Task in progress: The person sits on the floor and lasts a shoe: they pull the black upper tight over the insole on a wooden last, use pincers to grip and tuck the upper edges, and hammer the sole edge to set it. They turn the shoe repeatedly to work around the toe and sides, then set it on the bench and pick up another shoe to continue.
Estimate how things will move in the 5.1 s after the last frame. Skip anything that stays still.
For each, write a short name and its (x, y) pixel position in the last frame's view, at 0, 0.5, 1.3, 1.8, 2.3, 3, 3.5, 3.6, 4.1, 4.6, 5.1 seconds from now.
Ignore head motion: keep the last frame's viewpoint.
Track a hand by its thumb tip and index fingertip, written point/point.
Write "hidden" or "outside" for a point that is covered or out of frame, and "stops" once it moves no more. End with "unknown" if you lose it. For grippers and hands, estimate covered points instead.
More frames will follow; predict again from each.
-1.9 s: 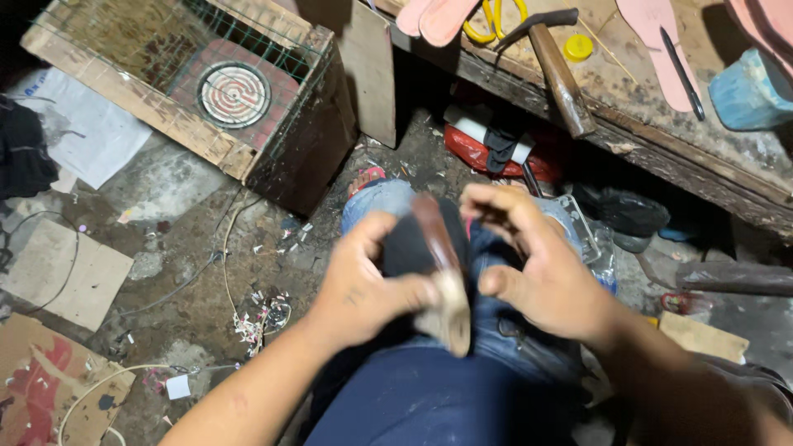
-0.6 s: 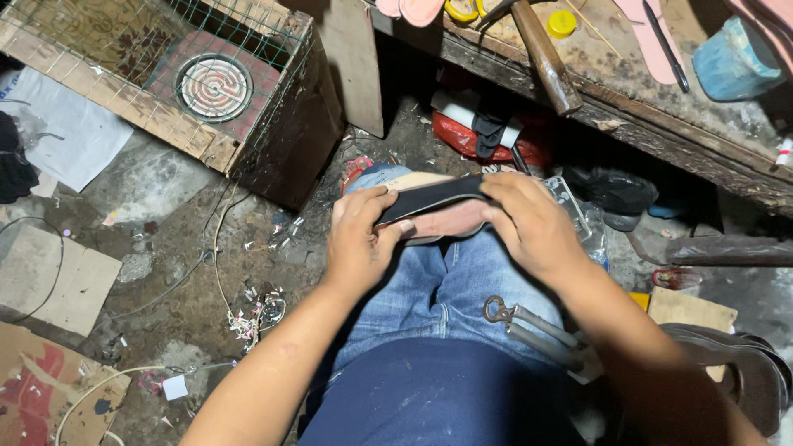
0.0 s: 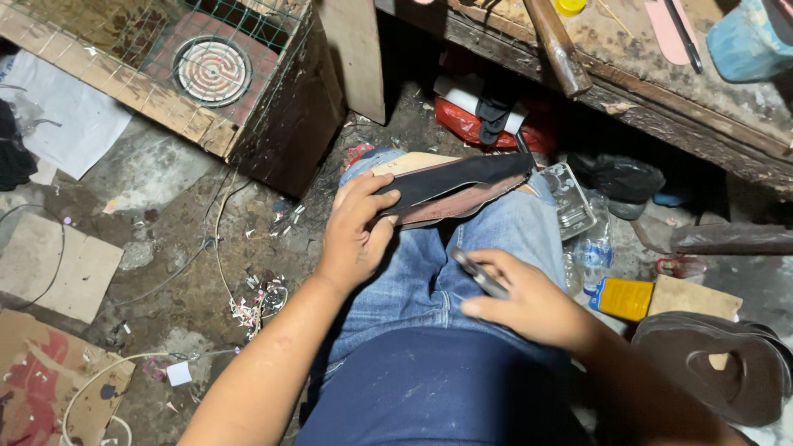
black shoe upper on a wooden last: (446, 186) (446, 186) (446, 190) (451, 191) (450, 188) (455, 179) (461, 183) (468, 175) (453, 166) (442, 205) (454, 200)
metal pincers with gray handles: (483, 276) (427, 237) (420, 238) (422, 242) (421, 242) (418, 227) (517, 242) (508, 253) (558, 231) (490, 186) (561, 170)
left hand: (392, 220)/(394, 199) (394, 226)/(396, 204) (391, 242)/(392, 182) (388, 236)/(391, 184) (400, 213)/(391, 174) (393, 216)/(390, 169) (425, 220)/(425, 161) (480, 201)/(468, 147) (384, 153)/(386, 130) (410, 206)/(409, 186) (442, 216)/(438, 185)
right hand: (469, 307)/(464, 260) (426, 259)/(433, 234) (431, 262)/(442, 253) (434, 268)/(446, 258) (427, 264)/(435, 249) (424, 246)/(430, 222) (495, 235)/(491, 217) (492, 246)/(487, 229) (522, 220)/(547, 196) (477, 202)/(486, 182) (520, 195)/(548, 163)

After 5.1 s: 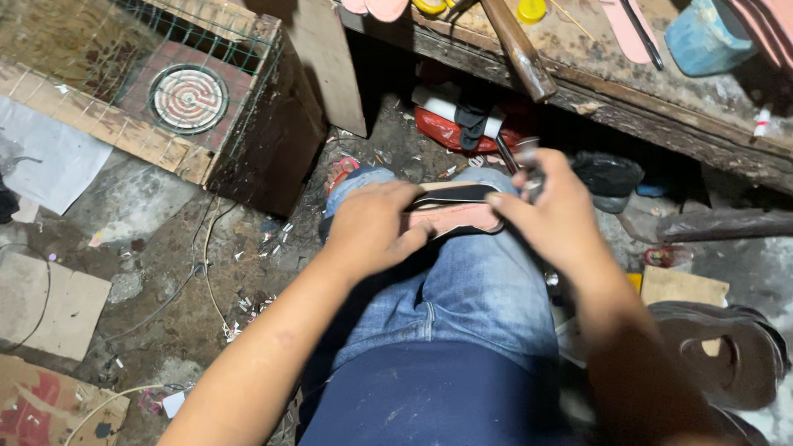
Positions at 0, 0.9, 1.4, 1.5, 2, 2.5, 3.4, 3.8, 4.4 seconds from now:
black shoe upper on a wooden last: (434, 211) (437, 217) (436, 212) (436, 215) (449, 212) (452, 212) (441, 243) (431, 261) (431, 254)
metal pincers with gray handles: (530, 176) (487, 251) (481, 248) (477, 248) (473, 242) (482, 269) hidden hidden hidden
left hand: (423, 227)/(417, 197) (453, 239)/(460, 205) (452, 234)/(457, 201) (447, 239)/(451, 201) (463, 228)/(446, 209) (463, 224)/(446, 204) (422, 241)/(421, 183) (408, 242)/(405, 203) (409, 243)/(397, 201)
right hand: (498, 201)/(523, 168) (492, 274)/(502, 264) (487, 273)/(497, 263) (485, 272)/(494, 259) (493, 267)/(492, 250) (498, 291)/(500, 280) (452, 274)/(466, 193) (446, 280)/(453, 202) (453, 271)/(464, 200)

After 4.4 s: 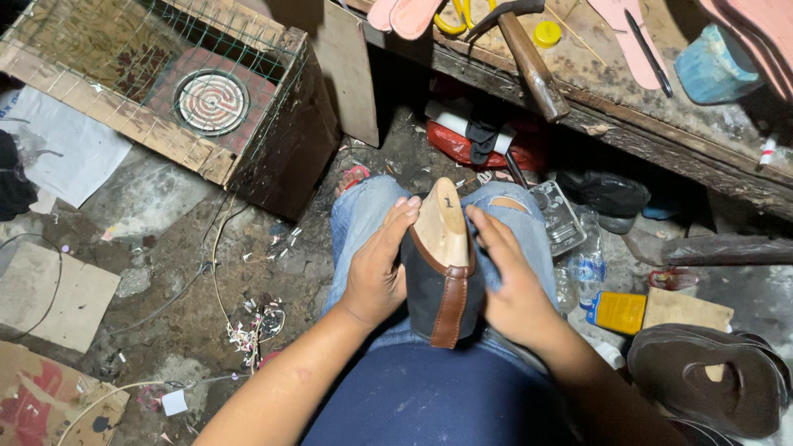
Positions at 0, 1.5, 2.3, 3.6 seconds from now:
black shoe upper on a wooden last: (442, 263) (419, 220) (465, 223) (456, 232)
metal pincers with gray handles: hidden hidden (512, 334) (510, 281)
left hand: (420, 251)/(413, 209) (395, 219)/(388, 173) (464, 221)/(455, 219) (469, 253)/(466, 234)
right hand: (462, 280)/(476, 211) (473, 308)/(496, 211) (491, 220)/(491, 206) (503, 301)/(509, 281)

